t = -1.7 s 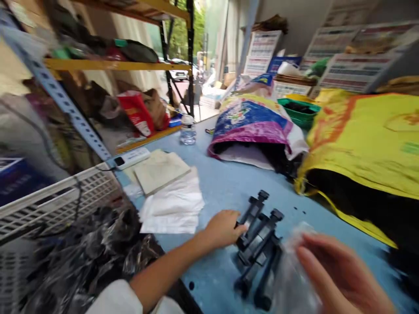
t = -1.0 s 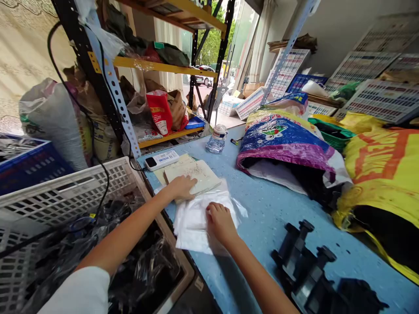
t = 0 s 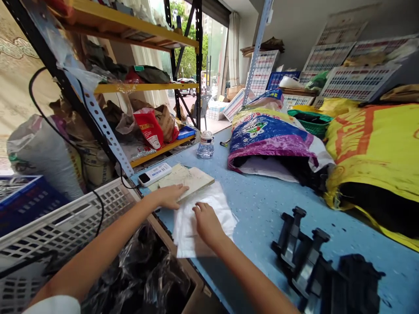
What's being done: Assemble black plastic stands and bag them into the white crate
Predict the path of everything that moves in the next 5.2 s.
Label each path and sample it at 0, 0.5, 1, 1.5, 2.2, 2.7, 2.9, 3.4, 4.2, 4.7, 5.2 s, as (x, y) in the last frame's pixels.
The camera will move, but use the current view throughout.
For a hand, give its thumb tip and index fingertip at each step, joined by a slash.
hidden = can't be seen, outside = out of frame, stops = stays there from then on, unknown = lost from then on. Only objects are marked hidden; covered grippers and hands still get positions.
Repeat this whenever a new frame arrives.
marbled square tile: (185, 183) (187, 192) stops
black plastic stand: (289, 235) (289, 235) (273, 239) (300, 292) outside outside outside (307, 312) (271, 247) (279, 264) (279, 264)
black plastic stand: (308, 260) (308, 260) (308, 260) (308, 260) (308, 260) (308, 260) (308, 260) (308, 260) (313, 262) outside outside
left hand: (178, 207)/(189, 190) (283, 238)/(272, 227) (274, 238)/(275, 241) (300, 289)/(317, 295) outside unknown
right hand: (198, 214)/(192, 210) (295, 271)/(289, 255) (333, 301)/(319, 283) (360, 292)/(350, 278) outside outside outside outside (316, 265)/(321, 256) outside outside

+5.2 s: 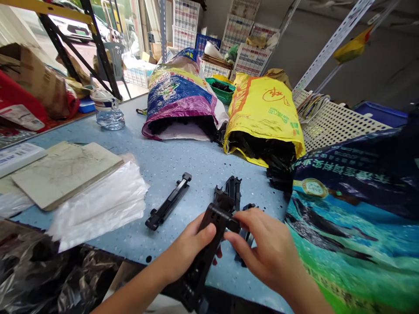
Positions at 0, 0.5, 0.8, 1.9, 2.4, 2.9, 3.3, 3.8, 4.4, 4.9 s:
black plastic stand: (206, 253) (225, 237) (231, 226) (216, 213) (214, 212) (228, 210) (213, 211) (217, 214) (219, 210) (217, 224)
left hand: (215, 223)/(224, 226) (226, 255)/(220, 211) (230, 249)/(233, 202) (219, 225)/(218, 195) (215, 185)/(219, 193) (237, 223)/(229, 194) (219, 187)/(222, 191) (226, 196)/(226, 191) (226, 199)/(222, 192) (221, 187)/(227, 201)
right hand: (231, 235)/(235, 224) (246, 237)/(229, 240) (250, 227)/(247, 250) (217, 240)/(216, 256) (223, 241)/(219, 247) (219, 233)/(220, 253) (219, 253)/(217, 252) (221, 244)/(223, 261) (220, 234)/(225, 261) (227, 247)/(231, 268)

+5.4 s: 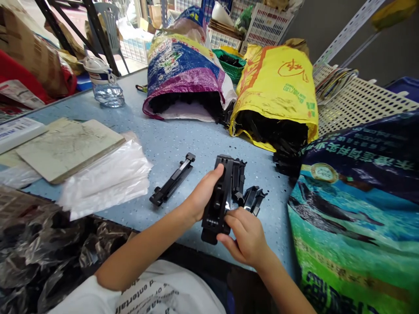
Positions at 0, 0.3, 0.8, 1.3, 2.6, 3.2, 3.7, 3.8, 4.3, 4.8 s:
black plastic stand: (218, 200) (224, 209) (209, 196) (204, 183) (192, 189) stops
black plastic stand: (229, 192) (229, 192) (229, 192) (226, 199) (233, 189) (234, 236) (234, 191) (238, 189) (227, 227) (221, 230)
left hand: (223, 163)/(231, 180) (226, 174)/(237, 195) (218, 181)/(216, 174) (212, 187)/(208, 170) (220, 225)/(224, 233) (216, 233)/(232, 221) (217, 231)/(230, 244) (221, 225)/(234, 238) (225, 260)/(232, 218) (229, 251)/(235, 209)
right hand: (220, 235)/(220, 228) (220, 254)/(227, 254) (217, 218)/(215, 231) (232, 174)/(233, 176) (228, 215)/(241, 239) (247, 237)/(241, 235) (237, 227)/(238, 247) (241, 224)/(241, 245) (249, 221)/(241, 223) (256, 212)/(240, 220)

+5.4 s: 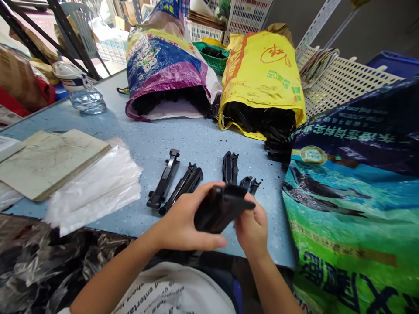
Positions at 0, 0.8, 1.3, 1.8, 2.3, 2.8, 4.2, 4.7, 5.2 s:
black plastic stand: (218, 212) (199, 222) (192, 227) (198, 187) (182, 189) stops
black plastic stand: (230, 168) (230, 168) (230, 168) (231, 175) (214, 211) (204, 240) (200, 240) (182, 201) (214, 215)
left hand: (223, 236)/(220, 188) (200, 183)/(219, 207) (197, 197)/(194, 178) (207, 186)/(205, 174) (221, 199)/(226, 185) (219, 229)/(227, 208) (217, 200)/(223, 202) (190, 218)/(170, 192) (212, 230)/(204, 195)
right hand: (243, 200)/(230, 214) (195, 265)/(210, 257) (214, 232)/(207, 246) (223, 154)/(227, 151) (231, 194)/(231, 181) (235, 230)/(252, 226) (191, 276)/(204, 258) (212, 231)/(210, 252) (207, 225)/(202, 228)

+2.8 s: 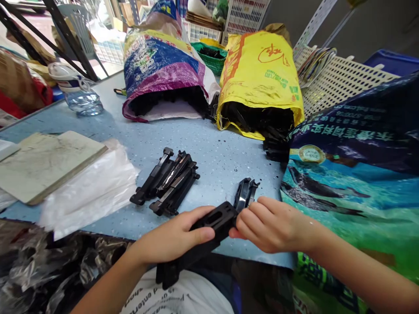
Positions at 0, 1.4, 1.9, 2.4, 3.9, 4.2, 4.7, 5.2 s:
black plastic stand: (198, 242) (195, 242) (177, 202) (210, 216) (205, 200) (203, 193) (198, 193) (198, 193)
black plastic stand: (245, 194) (245, 194) (245, 194) (245, 194) (243, 206) (236, 208) (229, 247) (208, 252)
left hand: (215, 230)/(224, 208) (213, 200)/(219, 202) (184, 220)/(165, 193) (208, 231)/(200, 195) (213, 191)/(207, 179) (209, 186)/(207, 176) (233, 212)/(259, 249) (215, 212)/(235, 233)
right hand: (231, 231)/(249, 226) (185, 280)/(200, 260) (208, 232)/(206, 254) (203, 226)/(199, 230) (247, 179)/(243, 179) (249, 185)/(249, 184) (261, 226)/(267, 217) (235, 218)/(248, 217)

